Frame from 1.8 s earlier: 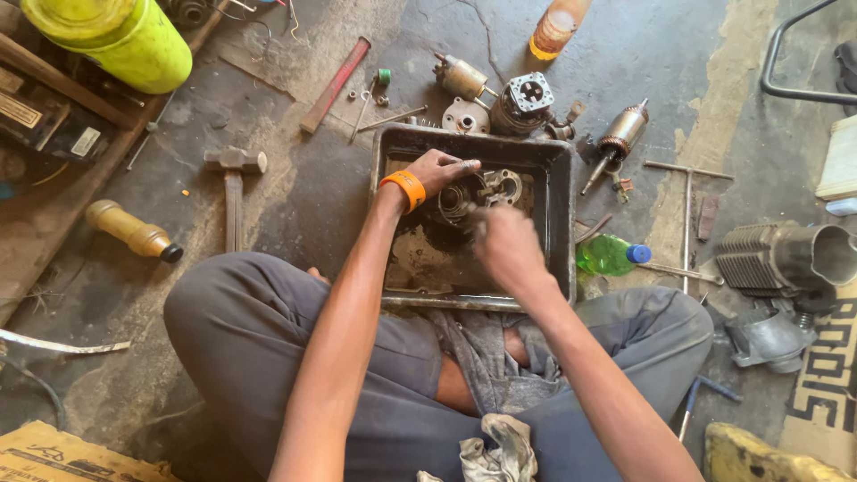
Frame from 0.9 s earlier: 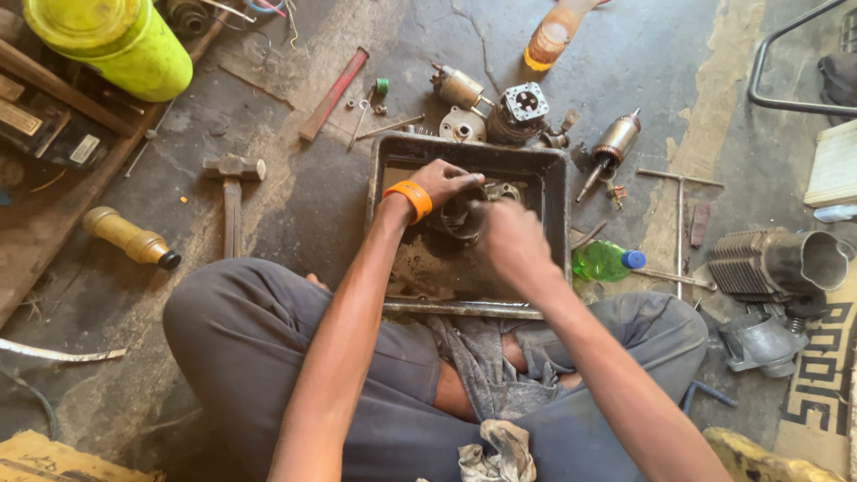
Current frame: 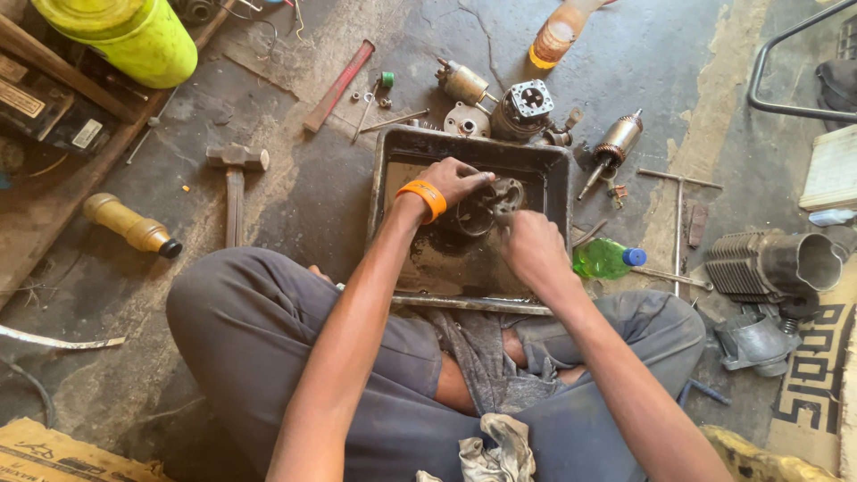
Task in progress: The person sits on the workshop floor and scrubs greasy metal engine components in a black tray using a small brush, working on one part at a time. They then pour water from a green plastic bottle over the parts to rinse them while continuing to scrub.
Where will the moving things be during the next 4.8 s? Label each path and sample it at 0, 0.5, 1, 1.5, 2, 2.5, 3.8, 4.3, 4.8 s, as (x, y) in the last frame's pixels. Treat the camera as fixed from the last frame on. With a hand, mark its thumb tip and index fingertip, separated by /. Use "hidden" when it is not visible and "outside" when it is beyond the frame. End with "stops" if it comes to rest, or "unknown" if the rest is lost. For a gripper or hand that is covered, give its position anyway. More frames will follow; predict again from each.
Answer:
greasy metal starter motor housing: (485, 205) (485, 205) (485, 204) (478, 209) (464, 169) (470, 200) (470, 194) (463, 182) (463, 182)
small cleaning brush: (501, 217) (499, 224) (476, 223) (493, 203) (498, 242) (496, 245) (490, 243) (476, 220) (453, 219)
left hand: (491, 177)/(481, 179) (490, 179)/(479, 180) (487, 175)/(475, 177) (489, 177)/(478, 181) (476, 182)/(463, 142) (470, 192)/(461, 166) (481, 193)/(469, 158) (465, 166)/(454, 147) (472, 167)/(461, 145)
right hand: (501, 231)/(501, 226) (495, 236)/(494, 230) (484, 229)/(474, 218) (501, 222)/(494, 214) (519, 262)/(510, 243) (521, 269)/(506, 247) (500, 260)/(492, 242) (493, 243)/(482, 220) (472, 222)/(458, 216)

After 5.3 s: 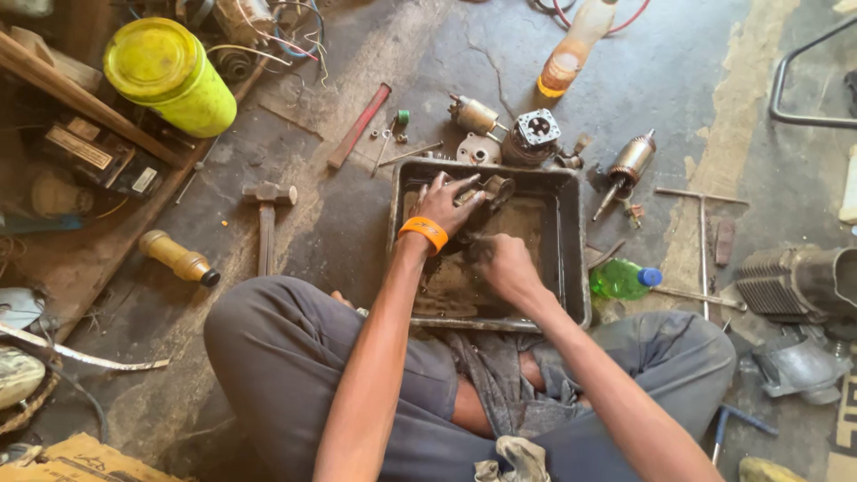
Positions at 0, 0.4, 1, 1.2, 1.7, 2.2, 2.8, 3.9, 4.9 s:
greasy metal starter motor housing: (483, 205) (480, 206) (476, 207) (475, 207) (475, 207) (477, 205) (471, 205) (476, 216) (462, 207)
small cleaning brush: (470, 242) (473, 232) (467, 243) (479, 226) (482, 226) (468, 244) (464, 250) (494, 253) (491, 266)
left hand: (487, 194)/(477, 174) (481, 195)/(475, 173) (472, 199)/(465, 174) (472, 199)/(465, 175) (473, 199)/(466, 173) (472, 202)/(464, 178) (475, 212)/(462, 174) (468, 209)/(459, 190) (469, 211)/(458, 190)
right hand: (485, 257)/(476, 246) (490, 239)/(474, 221) (471, 258)/(463, 259) (484, 241)/(473, 222) (485, 236)/(477, 225) (476, 251)/(463, 238) (474, 257)/(463, 245) (510, 270)/(501, 253) (504, 282)/(493, 272)

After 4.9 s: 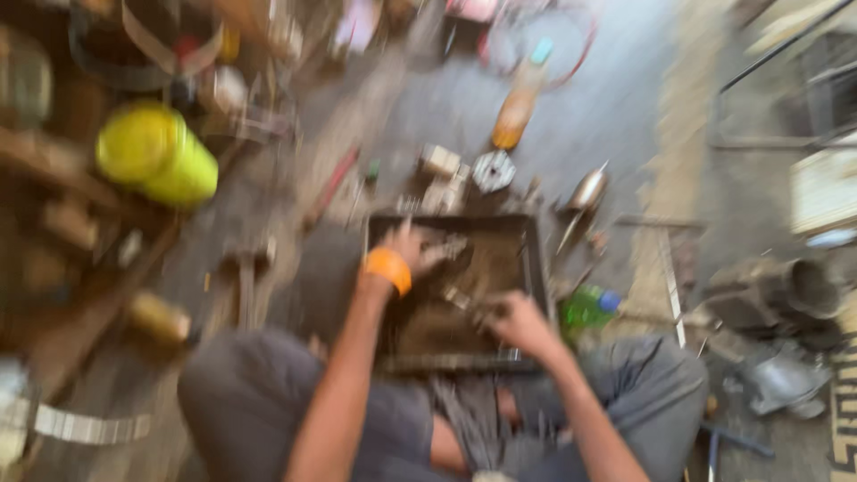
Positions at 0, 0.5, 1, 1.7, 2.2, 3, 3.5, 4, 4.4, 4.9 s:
greasy metal starter motor housing: (439, 250) (437, 257) (450, 255) (459, 250) (453, 244) (445, 238) (441, 238) (445, 237) (454, 240) (446, 255)
small cleaning brush: (471, 305) (469, 287) (472, 254) (476, 245) (477, 243) (496, 297) (498, 295) (489, 271) (484, 288) (493, 285)
left hand: (445, 254)/(434, 235) (424, 300)/(427, 234) (429, 289)/(441, 226) (441, 251)/(454, 224) (449, 253)/(453, 230) (434, 253)/(436, 200) (461, 235)/(421, 198) (464, 244)/(437, 204) (458, 255)/(454, 212) (449, 248)/(429, 207)
right hand: (485, 320)/(475, 311) (481, 309)/(473, 299) (483, 261)/(476, 253) (494, 255)/(484, 246) (486, 255)/(482, 251) (511, 309)/(500, 295) (509, 306)/(498, 299) (507, 279)/(498, 271) (493, 293)/(481, 285) (508, 300)/(496, 286)

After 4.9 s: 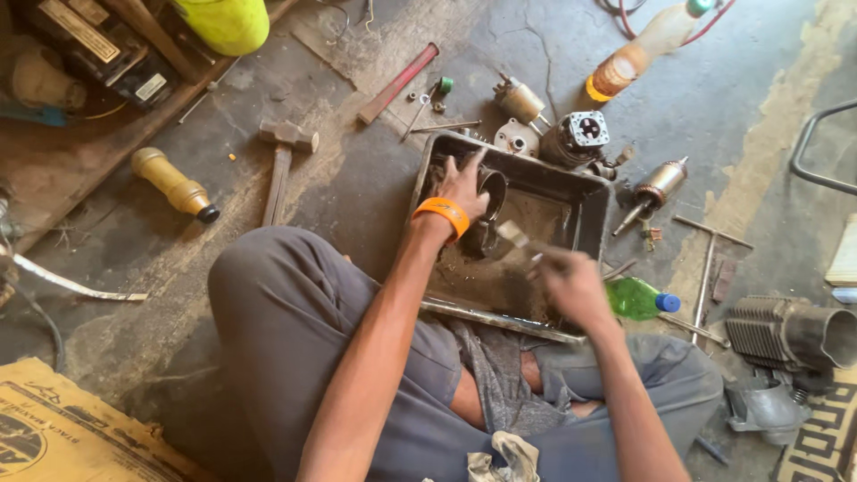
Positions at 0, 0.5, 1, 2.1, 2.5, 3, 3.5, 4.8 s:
small cleaning brush: (526, 245) (511, 229) (507, 235) (504, 237) (498, 244) (483, 244) (517, 259) (532, 230)
left hand: (489, 194)/(481, 143) (495, 169)/(471, 152) (481, 171)/(455, 154) (472, 171)/(444, 152) (481, 174)/(464, 153) (492, 191)/(489, 163) (489, 175)/(439, 148) (497, 205)/(465, 142)
right hand: (538, 265)/(528, 247) (526, 256)/(526, 238) (513, 262)/(511, 242) (506, 255)/(508, 236) (504, 278)/(502, 253) (495, 258)/(485, 248) (529, 283)/(523, 265) (540, 254)/(534, 231)

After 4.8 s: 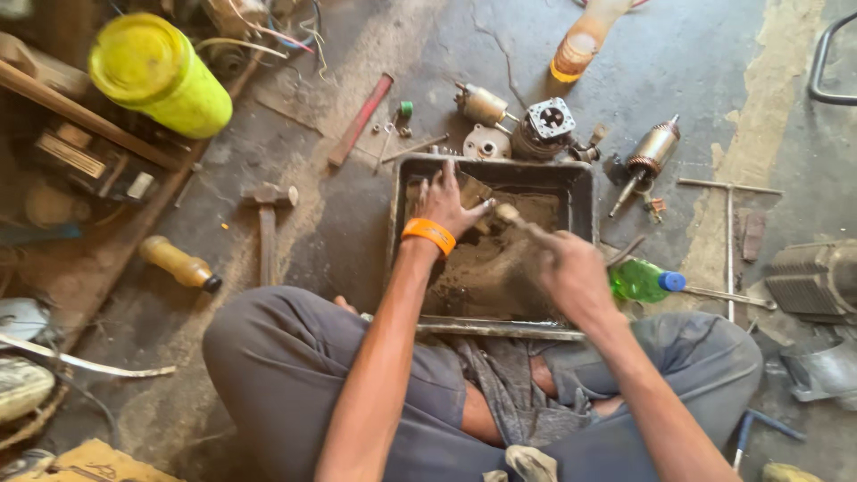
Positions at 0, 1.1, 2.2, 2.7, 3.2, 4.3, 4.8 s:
greasy metal starter motor housing: (463, 204) (474, 210) (478, 216) (479, 215) (475, 221) (468, 209) (482, 208)
small cleaning brush: (528, 228) (497, 238) (520, 252) (503, 233) (492, 234) (529, 263) (544, 250)
left hand: (493, 207)/(447, 154) (490, 195)/(443, 159) (466, 241)/(468, 166) (470, 252)/(477, 171) (463, 240)/(479, 176) (456, 249)/(449, 168) (484, 238)/(453, 168)
right hand: (540, 250)/(530, 228) (510, 255)/(506, 234) (540, 272)/(532, 254) (523, 242)/(512, 229) (517, 239)/(510, 226) (542, 277)/(538, 260) (551, 275)/(548, 252)

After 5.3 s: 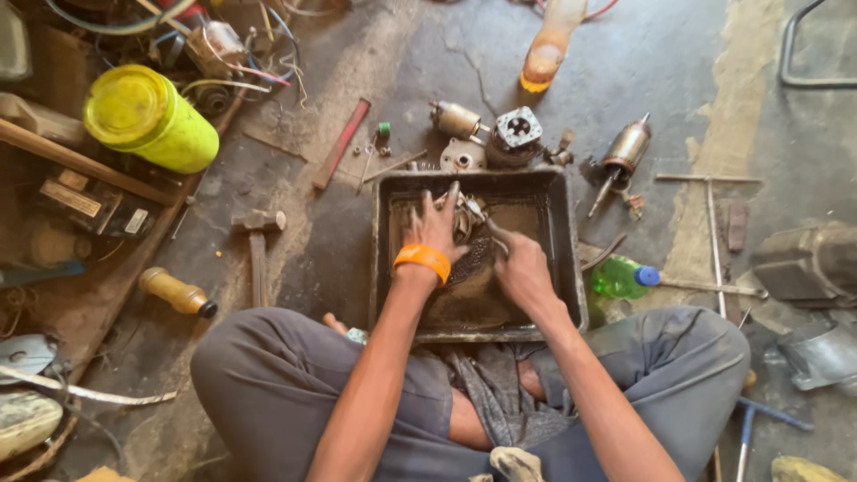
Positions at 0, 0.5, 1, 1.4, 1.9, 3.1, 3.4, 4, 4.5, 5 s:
greasy metal starter motor housing: (462, 218) (462, 224) (461, 231) (466, 232) (459, 232) (463, 224) (462, 232) (456, 234) (449, 233) (445, 232)
small cleaning brush: (487, 224) (505, 255) (486, 238) (501, 247) (492, 228) (486, 259) (502, 255) (492, 257) (475, 248) (471, 254)
left hand: (467, 250)/(445, 181) (459, 254)/(446, 190) (448, 266)/(452, 207) (447, 254)/(461, 206) (437, 266)/(452, 206) (474, 251)/(445, 197) (467, 273)/(444, 199) (469, 269)/(444, 205) (459, 270)/(434, 211) (458, 268)/(425, 212)
right hand: (502, 249)/(493, 222) (514, 274)/(500, 248) (501, 260)/(491, 238) (508, 270)/(504, 246) (506, 248)/(498, 227) (486, 274)/(484, 247) (509, 280)/(500, 264) (496, 278)/(490, 265) (481, 264)/(478, 251) (472, 274)/(472, 270)

